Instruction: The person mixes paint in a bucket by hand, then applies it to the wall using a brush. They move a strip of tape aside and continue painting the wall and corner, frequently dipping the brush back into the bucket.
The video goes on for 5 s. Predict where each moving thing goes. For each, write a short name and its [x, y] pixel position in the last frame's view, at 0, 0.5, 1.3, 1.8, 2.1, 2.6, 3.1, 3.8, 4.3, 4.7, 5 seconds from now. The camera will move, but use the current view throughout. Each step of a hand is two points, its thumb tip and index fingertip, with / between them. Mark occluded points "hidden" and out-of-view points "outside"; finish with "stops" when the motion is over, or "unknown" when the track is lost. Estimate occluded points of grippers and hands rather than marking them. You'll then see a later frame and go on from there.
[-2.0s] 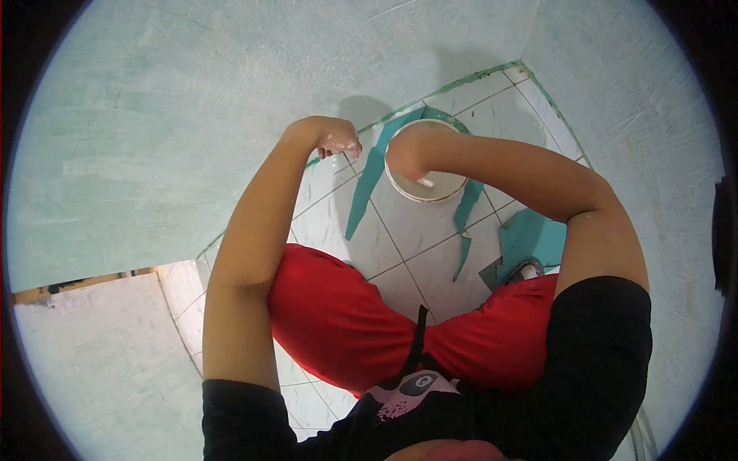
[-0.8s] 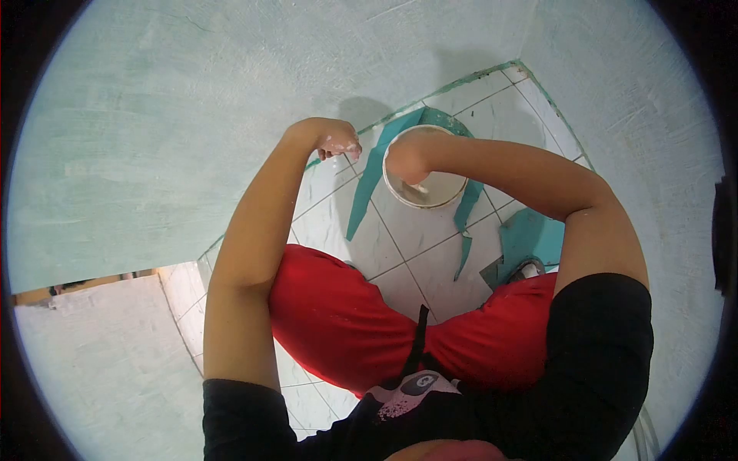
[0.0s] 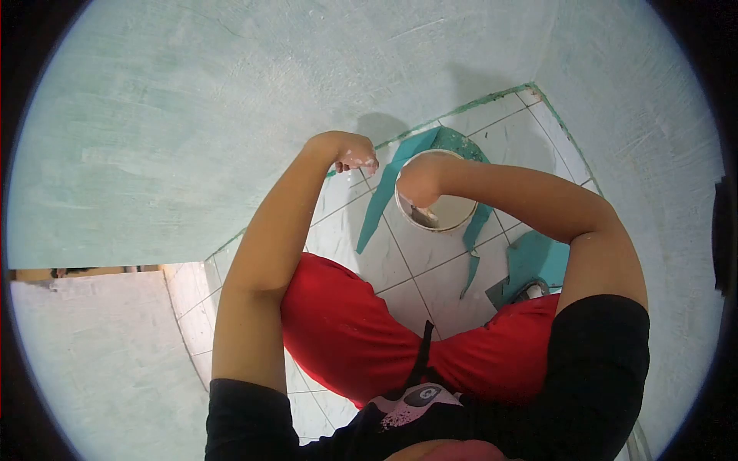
paintbrush with wooden handle: [421, 213] [433, 211] [419, 221] [423, 221] [420, 226] [439, 186] [433, 173] [436, 157] [424, 169] stops
left hand: [371, 172]/[364, 170] [372, 171]/[363, 170] [372, 172]/[364, 171] [370, 171]/[365, 173] [370, 172]/[366, 172] [372, 172]/[364, 170] [368, 168]/[363, 170] [372, 171]/[367, 172] [354, 169]/[352, 168] stops
right hand: [425, 200]/[427, 196] [427, 202]/[427, 201] [423, 209]/[423, 206] [424, 210]/[424, 206] [422, 212]/[423, 208] [437, 166]/[442, 159] [438, 148]/[452, 138] [448, 133]/[469, 126] [429, 143]/[443, 130] stops

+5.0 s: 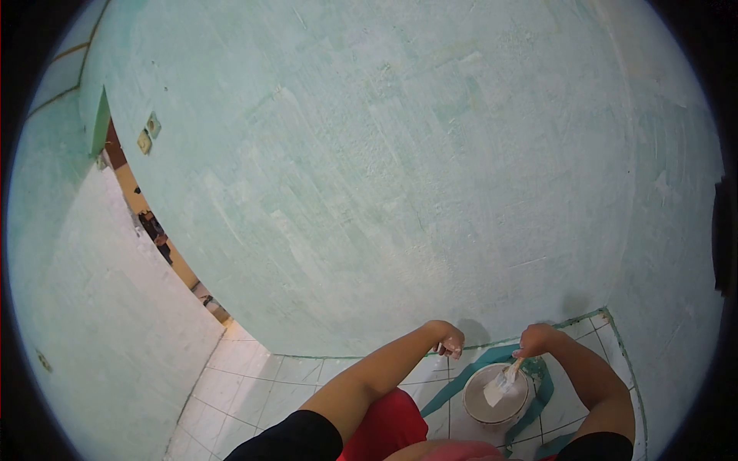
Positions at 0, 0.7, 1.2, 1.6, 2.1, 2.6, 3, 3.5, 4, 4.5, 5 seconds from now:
paintbrush with wooden handle: [506, 378] [507, 360] [511, 264] [409, 163] [255, 111] [257, 100] [260, 104] [333, 222] [306, 197] [281, 172] [299, 198]
left hand: [454, 359]/[452, 359] [449, 358]/[448, 357] [396, 347]/[392, 347] [405, 356]/[405, 359] [443, 354]/[438, 354] [543, 364]/[560, 366] [538, 351]/[545, 352] [518, 349]/[520, 353] [519, 349]/[523, 355] [522, 344]/[525, 346] [535, 350]/[536, 354]
right hand: [516, 357]/[531, 350] [524, 341]/[534, 338] [535, 272]/[533, 283] [445, 172]/[454, 161] [267, 102]/[270, 90] [264, 95]/[268, 83] [270, 99]/[274, 87] [337, 208]/[344, 199] [192, 99]/[193, 82] [297, 187]/[296, 175] [290, 176]/[291, 167]

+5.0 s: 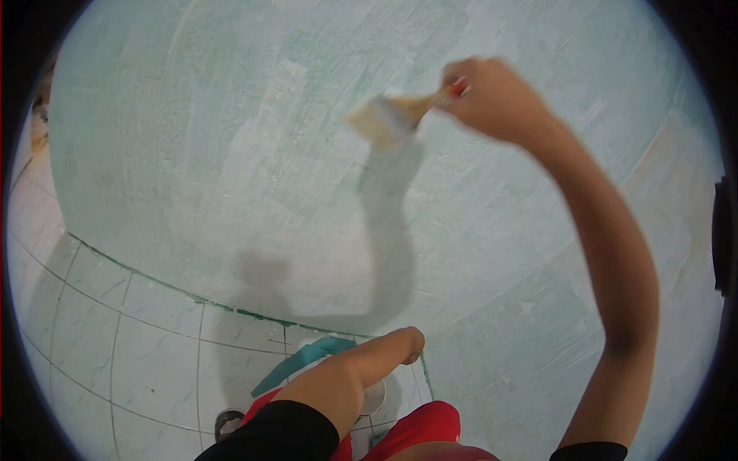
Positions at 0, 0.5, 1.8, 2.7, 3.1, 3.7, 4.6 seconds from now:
paintbrush with wooden handle: [406, 112] hidden hidden [532, 152] [565, 167] [557, 170] [642, 18]
left hand: [397, 360]/[395, 364] [388, 354]/[384, 353] [386, 364]/[387, 367] [424, 348]/[418, 351] [406, 363]/[395, 354] [391, 456]/[387, 436] outside
right hand: [453, 99]/[457, 90] [545, 2]/[548, 7] [633, 27]/[633, 29] [532, 196]/[530, 191] [576, 172]/[573, 168] [568, 180]/[565, 178] [647, 34]/[640, 32]

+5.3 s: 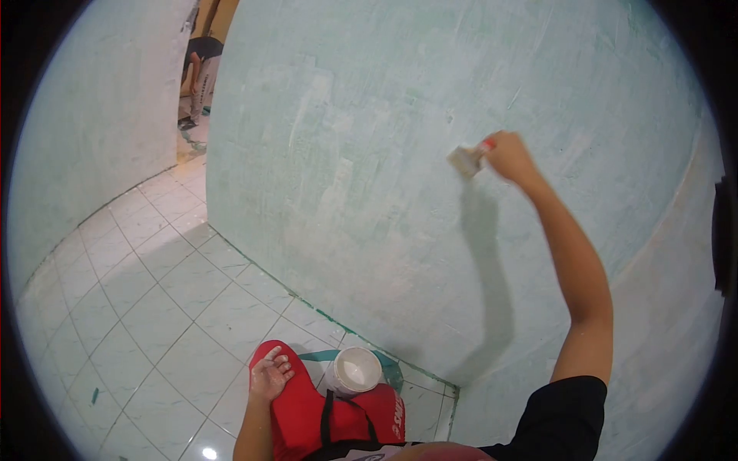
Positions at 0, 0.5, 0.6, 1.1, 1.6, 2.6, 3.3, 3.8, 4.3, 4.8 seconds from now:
paintbrush with wooden handle: [473, 156] [548, 63] [517, 81] [436, 148] [479, 49] [354, 361] [354, 361] [349, 378] [354, 362] [345, 376]
right hand: [481, 151]/[489, 152] [547, 74]/[551, 76] [513, 103]/[516, 106] [438, 139]/[448, 137] [472, 68]/[476, 65] [358, 360]/[362, 360] [360, 365]/[362, 364] [355, 375]/[357, 373] [359, 362]/[363, 364] [354, 372]/[357, 371]

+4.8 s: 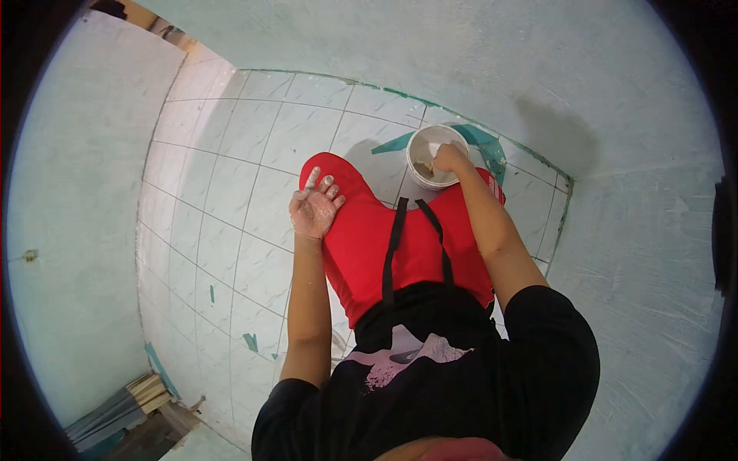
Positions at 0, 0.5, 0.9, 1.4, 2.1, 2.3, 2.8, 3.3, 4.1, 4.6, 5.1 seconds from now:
paintbrush with wooden handle: [427, 168] [431, 154] [423, 165] [422, 171] [425, 167] [421, 172] [418, 174] [418, 174] [418, 168] [413, 175] [412, 175]
right hand: [436, 163]/[442, 160] [439, 160]/[444, 158] [429, 165]/[435, 161] [428, 165]/[434, 162] [426, 167]/[434, 162] [426, 168]/[432, 165] [422, 172]/[428, 169] stops

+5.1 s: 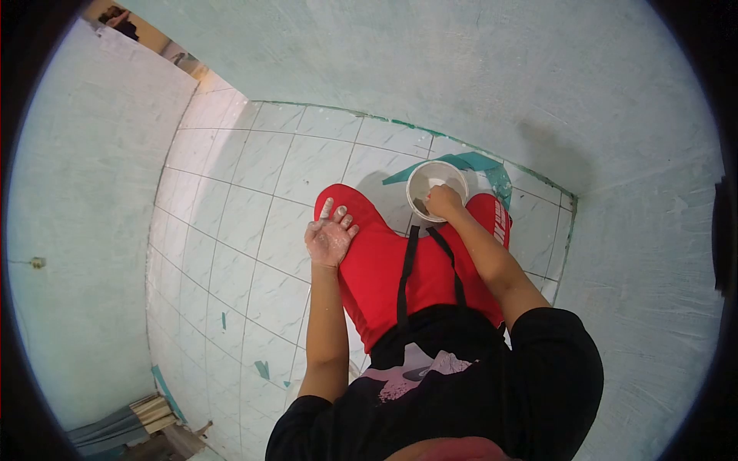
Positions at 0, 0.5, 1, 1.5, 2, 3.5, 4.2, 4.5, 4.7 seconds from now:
paintbrush with wooden handle: [422, 204] [420, 205] [422, 197] [422, 203] [425, 198] [432, 204] [426, 188] [418, 210] [418, 208]

